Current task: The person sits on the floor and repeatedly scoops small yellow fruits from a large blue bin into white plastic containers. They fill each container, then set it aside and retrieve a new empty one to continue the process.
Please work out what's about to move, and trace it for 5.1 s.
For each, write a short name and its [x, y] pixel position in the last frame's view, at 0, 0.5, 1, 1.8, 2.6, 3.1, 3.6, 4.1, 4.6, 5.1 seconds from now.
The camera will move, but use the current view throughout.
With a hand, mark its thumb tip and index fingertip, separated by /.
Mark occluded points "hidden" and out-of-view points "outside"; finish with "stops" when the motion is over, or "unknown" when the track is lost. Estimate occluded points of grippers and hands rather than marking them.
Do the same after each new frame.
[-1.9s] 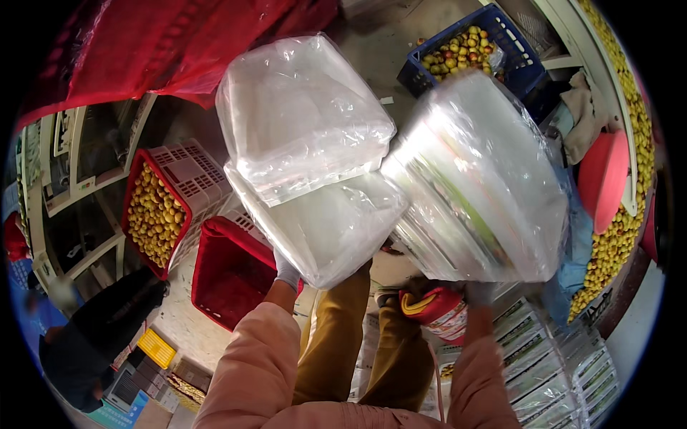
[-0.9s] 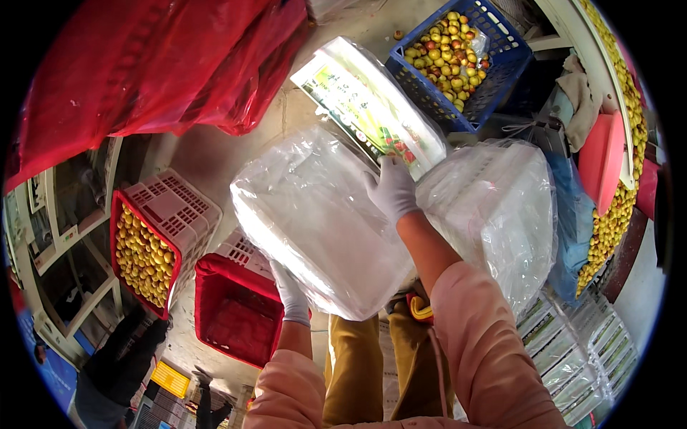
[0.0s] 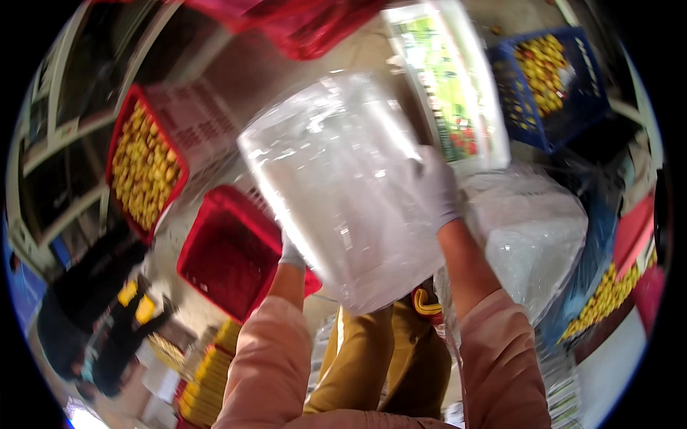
white plastic-lined crate with green label: [445, 86] [445, 86] [449, 77] hidden [476, 386] [463, 385] [456, 378] [475, 356] [502, 280] [542, 304]
white plastic-lined crate: [341, 191] [360, 192] [332, 139] [332, 139] [332, 139] [332, 139] [332, 139] hidden hidden hidden
left hand: [287, 208]/[308, 202] [300, 190]/[320, 184] [275, 210]/[293, 197] [421, 366]/[428, 347] [479, 407]/[480, 390] [506, 411]/[512, 393] [464, 306]/[472, 287] [431, 267]/[435, 252] [526, 277]/[524, 260] [613, 270]/[615, 260]
right hand: [412, 159]/[417, 151] [424, 151]/[436, 150] [481, 110]/[499, 106] unknown

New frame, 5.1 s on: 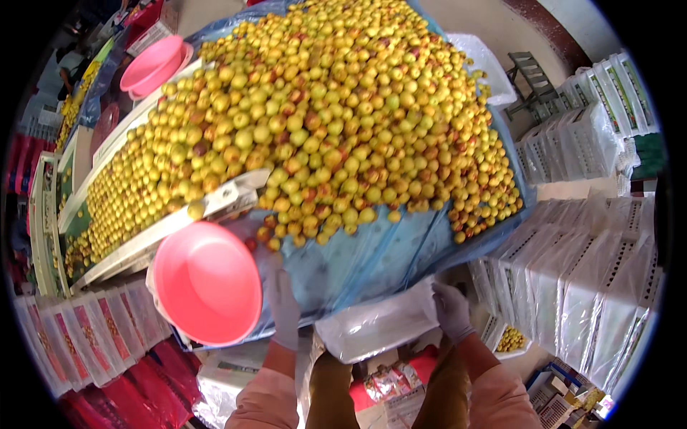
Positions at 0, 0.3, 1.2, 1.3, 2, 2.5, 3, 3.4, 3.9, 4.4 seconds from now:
left hand: [282, 276]/[277, 262] [259, 199]/[252, 193] [330, 62]/[322, 56] [355, 67]/[341, 56] [279, 93]/[258, 94] [314, 184]/[303, 166] [253, 214]/[235, 209] [272, 184]/[262, 177] [277, 132]/[283, 119] [309, 77]/[296, 59]
right hand: [437, 297]/[435, 287] [471, 206]/[478, 190] [438, 196]/[447, 164] [439, 193]/[449, 160] [447, 183]/[452, 158] [456, 195]/[456, 169] [367, 200]/[368, 170] [264, 111]/[256, 101] [407, 138]/[403, 112] [437, 207]/[442, 174]

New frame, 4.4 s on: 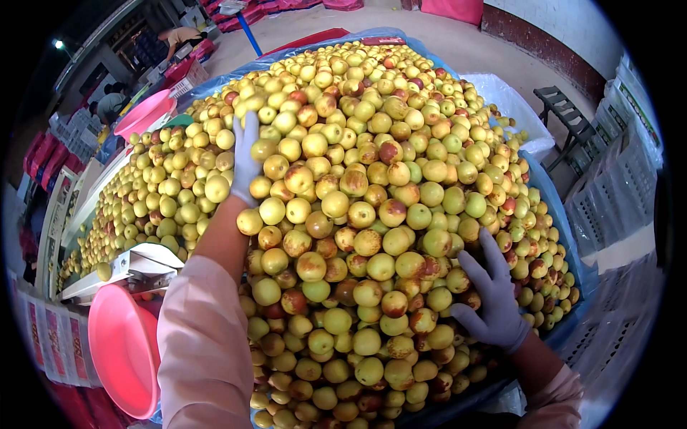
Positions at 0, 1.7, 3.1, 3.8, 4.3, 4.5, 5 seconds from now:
left hand: [275, 125]/[265, 105] [230, 396]/[231, 385] outside/[304, 415] outside/[296, 418] [292, 375]/[284, 352] [306, 409]/[299, 387] outside
right hand: [451, 311]/[462, 256] [424, 398]/[438, 378] outside/[328, 416] [429, 408]/[435, 391] [328, 395]/[340, 361] [318, 418]/[326, 394] outside

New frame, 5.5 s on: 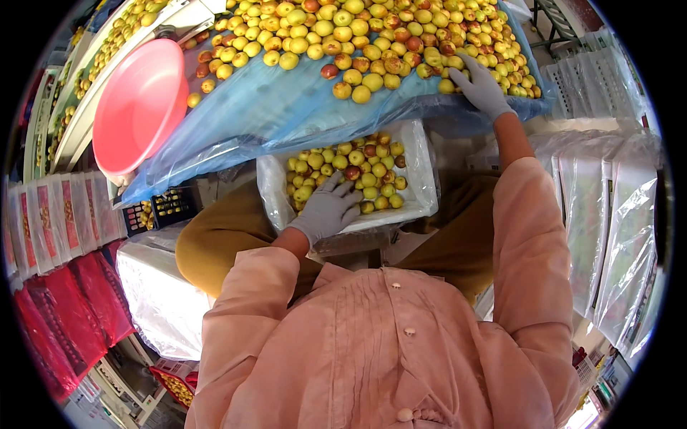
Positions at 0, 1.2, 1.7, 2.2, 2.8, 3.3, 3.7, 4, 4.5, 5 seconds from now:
left hand: [356, 211]/[358, 195] [329, 133]/[326, 111] [329, 191]/[336, 166] [329, 179]/[328, 160] [291, 82]/[278, 66] [325, 190]/[320, 181] [238, 69]/[224, 65] [293, 52]/[290, 52] [330, 134]/[327, 106] [333, 177]/[334, 151]
right hand: [451, 72]/[458, 55] [339, 138]/[332, 118] [386, 175]/[377, 162] [399, 138]/[395, 129] [356, 114]/[358, 97] [344, 161]/[343, 155] [380, 65]/[393, 49] [340, 53]/[345, 43] [339, 125]/[334, 103] [391, 173]/[383, 148]

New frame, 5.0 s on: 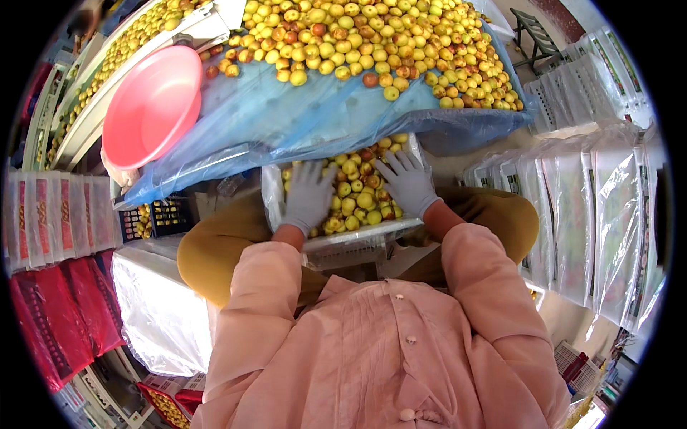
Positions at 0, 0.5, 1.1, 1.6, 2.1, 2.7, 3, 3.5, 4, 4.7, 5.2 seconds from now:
white plastic-lined crate with green label: [347, 193] [348, 193] [345, 198] [345, 198] [345, 198] [346, 200] [347, 201] [347, 200] [348, 195] [371, 208] [443, 265]
left hand: [331, 191]/[331, 165] [279, 186]/[272, 189] [281, 192]/[269, 194] [313, 224]/[311, 206] [303, 222]/[297, 217] [283, 204]/[275, 194] [318, 217]/[312, 208] [281, 202]/[274, 196] [272, 178]/[263, 166] [302, 196]/[301, 188] [324, 215]/[339, 191]
right hand: [385, 186]/[377, 163] [413, 176]/[420, 168] [411, 183]/[417, 170] [342, 226]/[329, 213] [396, 181]/[384, 173] [341, 166]/[339, 160] [343, 181]/[338, 171] [421, 201]/[423, 186] [421, 200]/[427, 191] [407, 237]/[415, 232] [470, 291]/[487, 279]

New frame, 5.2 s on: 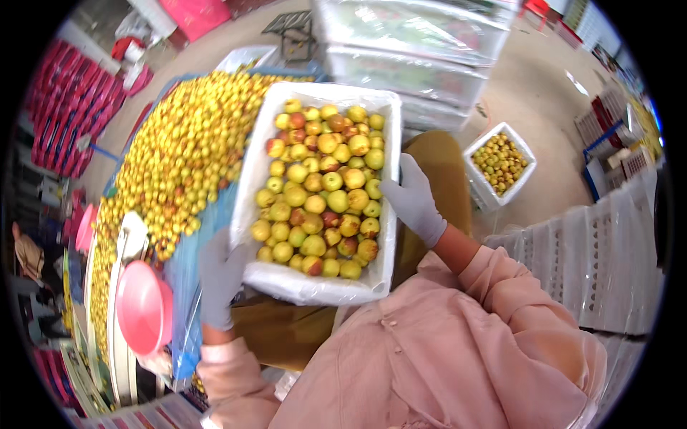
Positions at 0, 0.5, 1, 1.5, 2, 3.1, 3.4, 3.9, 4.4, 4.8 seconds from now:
white plastic-lined crate with green label: [320, 193] [374, 220] [476, 199] [479, 205] [480, 201] [476, 199] [475, 197] [492, 175] stops
left hand: [245, 250]/[245, 234] [254, 239]/[274, 222] [406, 183]/[412, 174] [425, 187]/[431, 178] [418, 197]/[419, 191] [406, 195]/[417, 186] [406, 202]/[418, 188] [194, 201]/[193, 194] [167, 212]/[180, 197] [170, 204]/[178, 192]
right hand: [383, 183]/[387, 165] [475, 225]/[493, 190] [527, 230]/[537, 216] [517, 233]/[526, 232] [517, 235]/[526, 233] [477, 261]/[489, 252] [485, 253]/[493, 246] [318, 200]/[323, 173] [193, 207]/[192, 177] [175, 190]/[184, 182]

